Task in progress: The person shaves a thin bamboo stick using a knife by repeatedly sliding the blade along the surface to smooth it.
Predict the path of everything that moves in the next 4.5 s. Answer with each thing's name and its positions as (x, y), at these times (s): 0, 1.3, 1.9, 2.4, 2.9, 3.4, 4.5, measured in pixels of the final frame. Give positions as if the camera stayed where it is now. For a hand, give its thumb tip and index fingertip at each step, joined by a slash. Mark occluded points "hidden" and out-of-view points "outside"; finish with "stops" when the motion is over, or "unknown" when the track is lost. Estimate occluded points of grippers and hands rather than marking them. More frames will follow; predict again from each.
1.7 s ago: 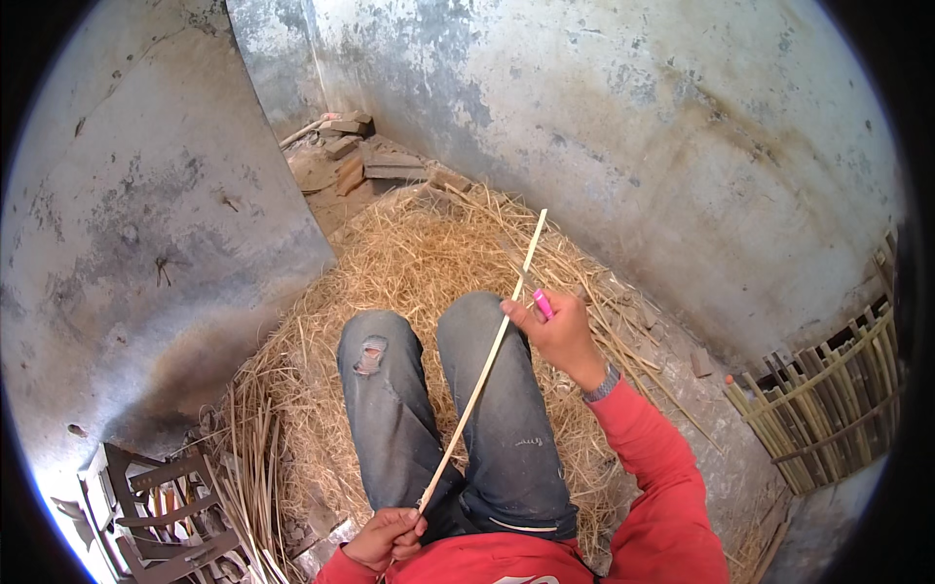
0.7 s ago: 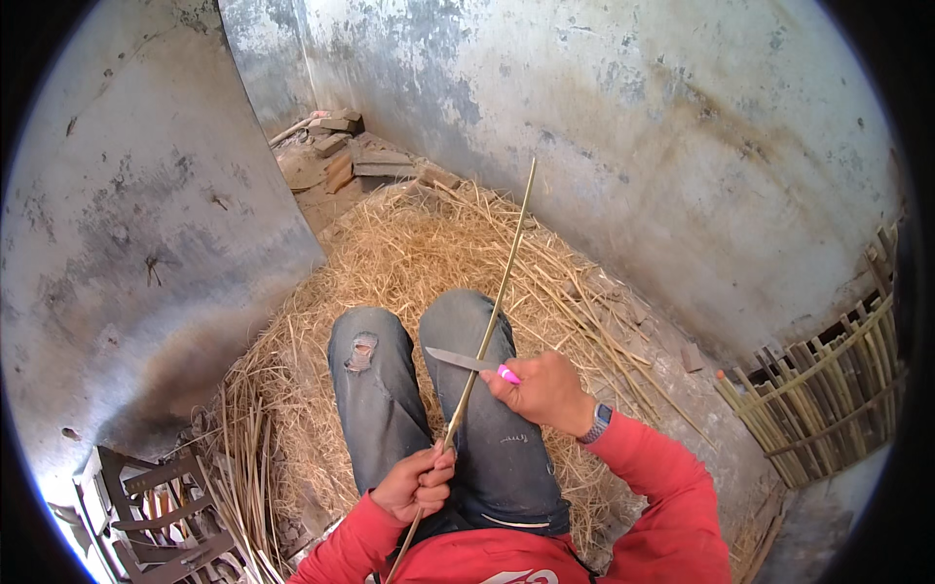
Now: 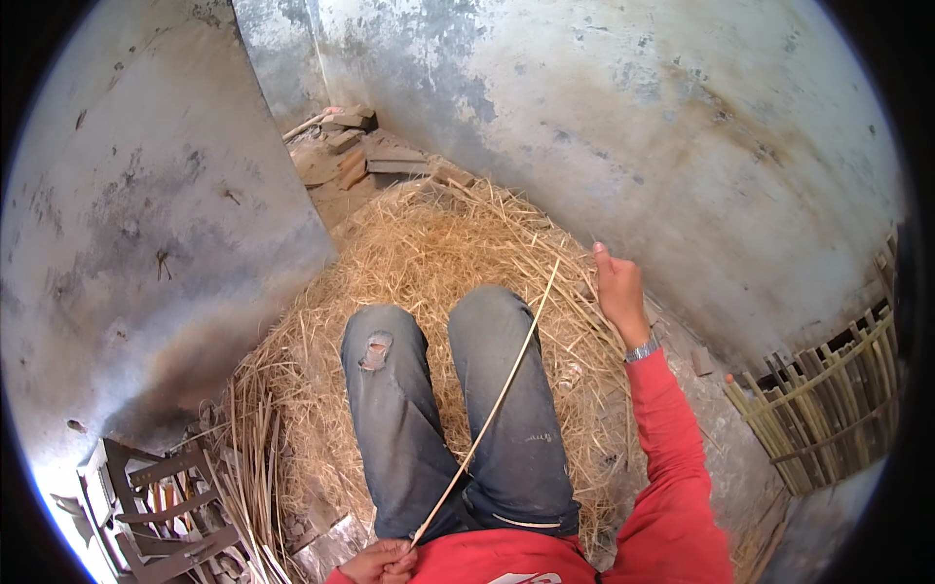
thin bamboo stick: (495, 409) (492, 417) (494, 390) (497, 376) (523, 310) (505, 344) (524, 312)
knife with pink handle: (599, 251) (595, 242) (530, 310) (547, 277) (482, 375) (483, 365) (477, 372)
left hand: (410, 544)/(403, 558) (403, 553)/(398, 567) (431, 488)/(439, 511) (424, 492)/(441, 509) (472, 429)/(472, 406) (425, 494)/(428, 470) (456, 436)/(461, 405)
right hand: (594, 250)/(603, 286) (584, 225)/(598, 267) (507, 324)/(539, 345) (531, 275)/(547, 309) (492, 391)/(525, 398) (493, 384)/(528, 391) (489, 388)/(521, 396)

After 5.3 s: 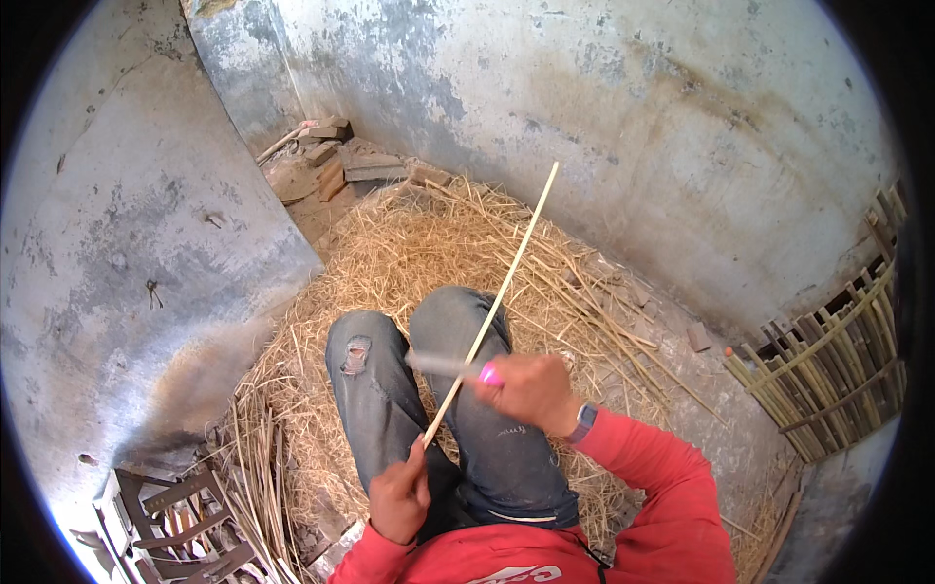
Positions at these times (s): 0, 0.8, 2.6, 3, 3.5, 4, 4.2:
thin bamboo stick: (491, 314) (487, 296) (436, 225) (458, 207) (457, 209) (447, 232) (424, 233)
knife with pink handle: (456, 368) (464, 362) (452, 162) (537, 107) (546, 103) (480, 162) (429, 210)
left hand: (420, 470)/(424, 439) (431, 441)/(430, 415) (417, 272)/(431, 256) (414, 294)/(436, 285) (410, 293)/(438, 294) (418, 290)/(436, 278) (404, 285)/(416, 266)
right hand: (469, 382)/(502, 380) (480, 382)/(508, 384) (448, 186)/(471, 202) (487, 136)/(518, 148) (499, 130)/(523, 143) (472, 160)/(488, 182) (439, 213)/(465, 232)

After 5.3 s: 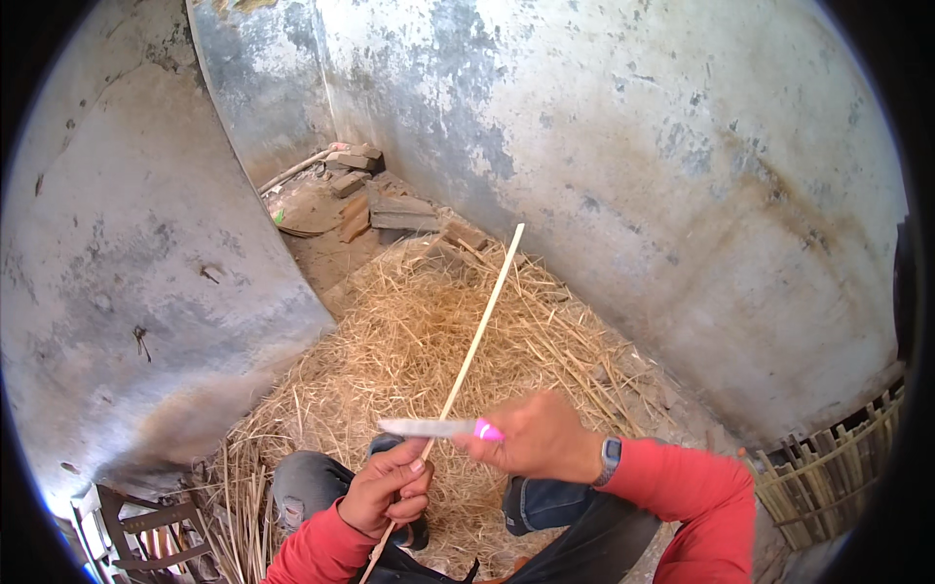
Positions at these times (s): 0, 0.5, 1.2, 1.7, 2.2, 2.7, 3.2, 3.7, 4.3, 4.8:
thin bamboo stick: (451, 399) (464, 406) (486, 417) (496, 426) (491, 423) (557, 440) (515, 507) (509, 501) (504, 520) (504, 509)
knife with pink handle: (443, 428) (643, 242) (584, 305) (592, 263) (605, 261) (690, 292) (518, 528) (502, 517) (590, 398) (540, 475)
left hand: (416, 466)/(436, 427) (414, 491)/(437, 449) (430, 486)/(459, 450) (440, 490)/(472, 455) (443, 480)/(470, 443) (468, 562)/(488, 536) (487, 534)/(500, 549) (473, 541)/(482, 565) outside (455, 575)/outside
right hand: (458, 443)/(502, 440) (643, 254)/(647, 299) (540, 326)/(584, 341) (605, 283)/(592, 311) (587, 285)/(581, 302) (657, 315)/(665, 338) (532, 534)/(562, 529) (510, 533)/(547, 531) (583, 412)/(601, 433) (535, 487)/(564, 498)

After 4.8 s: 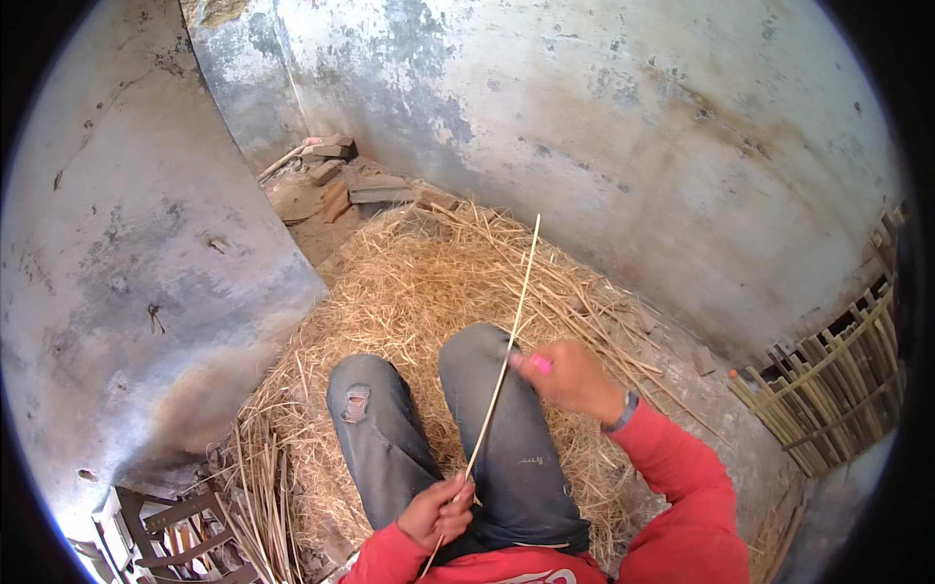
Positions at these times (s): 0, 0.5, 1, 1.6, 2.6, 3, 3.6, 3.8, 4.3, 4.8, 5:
thin bamboo stick: (494, 399) (498, 419) (490, 409) (495, 401) (498, 456) (500, 426) (504, 393) (512, 389) (509, 387) (512, 365) (513, 362)
knife with pink handle: (519, 355) (532, 328) (537, 331) (493, 390) (562, 307) (542, 318) (502, 398) (503, 404) (492, 416) (494, 415) (487, 419)
left hand: (459, 475)/(461, 498) (445, 519)/(445, 542) (446, 503)/(449, 526) (464, 480)/(471, 501) (424, 571)/(415, 583) (434, 535)/(426, 544) (478, 448)/(470, 470) (489, 423)/(488, 444) (474, 453)/(502, 458) (493, 437)/(496, 431) (482, 444)/(485, 436)
right hand: (514, 361)/(547, 381) (527, 332)/(556, 355) (528, 331)/(550, 354) (501, 402)/(536, 409) (548, 303)/(575, 337) (525, 334)/(555, 357) (510, 408)/(540, 421) (510, 413)/(544, 425) (500, 428)/(534, 433) stops

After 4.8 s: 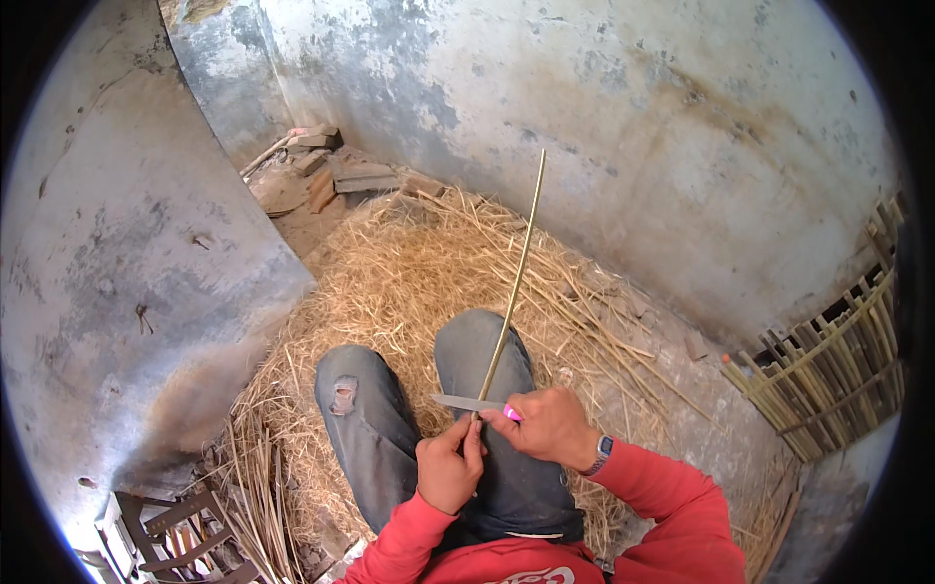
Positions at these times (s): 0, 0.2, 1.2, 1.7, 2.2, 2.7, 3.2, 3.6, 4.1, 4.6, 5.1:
thin bamboo stick: (497, 353) (497, 350) (496, 367) (511, 319) (497, 372) (447, 448) (508, 326) (504, 339) (488, 400) (475, 265) (429, 222)
knife with pink handle: (479, 404) (473, 409) (536, 284) (487, 391) (495, 376) (569, 291) (490, 382) (473, 409) (631, 265) (547, 132) (478, 171)
left hand: (480, 427)/(483, 421) (468, 434)/(471, 426) (439, 487)/(441, 478) (470, 420)/(469, 406) (424, 501)/(427, 491) (375, 563)/(376, 563) (461, 430)/(461, 415) (443, 456)/(444, 442) (408, 525)/(411, 519) (406, 435)/(411, 419) (405, 327)/(407, 298)
right hand: (485, 418)/(522, 419) (481, 423)/(519, 422) (544, 300)/(561, 321) (496, 406)/(530, 410) (504, 394)/(537, 403) (570, 285)/(576, 320) (497, 395)/(533, 412) (489, 418)/(526, 418) (615, 249)/(625, 283) (488, 189)/(532, 197) (463, 181)/(483, 209)

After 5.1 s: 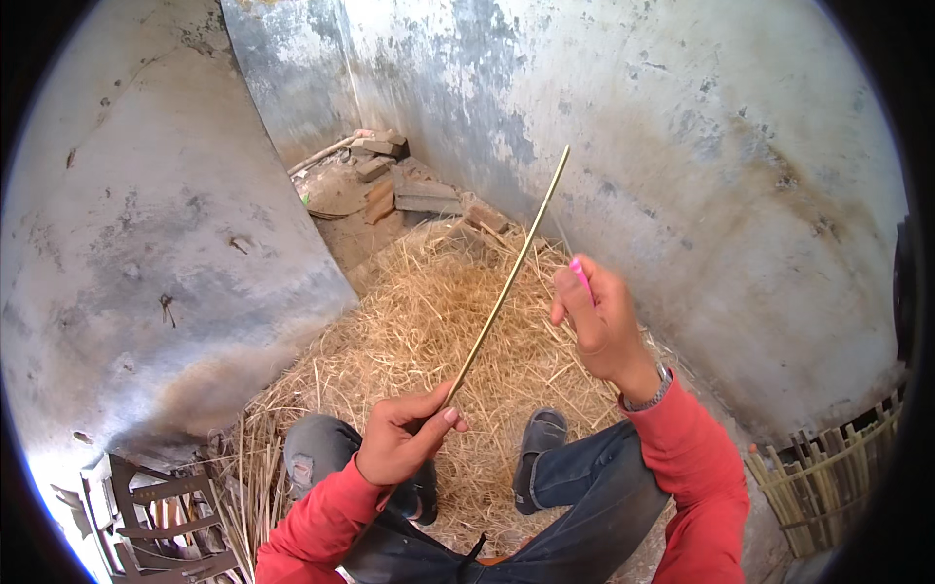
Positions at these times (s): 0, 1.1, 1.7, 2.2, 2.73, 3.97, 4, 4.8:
thin bamboo stick: (501, 298) (463, 289) (482, 307) (512, 318) (591, 351) (517, 505) (515, 507) (531, 474)
knife with pink handle: (573, 258) (437, 370) (565, 277) (542, 281) (568, 359) (647, 382) (654, 372) (532, 472)
left hand: (452, 414)/(460, 380) (427, 404)/(430, 384) (439, 428)/(441, 402) (456, 436)/(467, 409) (502, 486)/(509, 457) outside outside (437, 579)/(441, 564)
right hand: (555, 271)/(568, 303) (454, 379)/(487, 376) (536, 282)/(565, 312) (503, 320)/(540, 328) (583, 382)/(596, 407) (633, 375)/(638, 401) (640, 368)/(645, 396) (535, 492)/(569, 499)

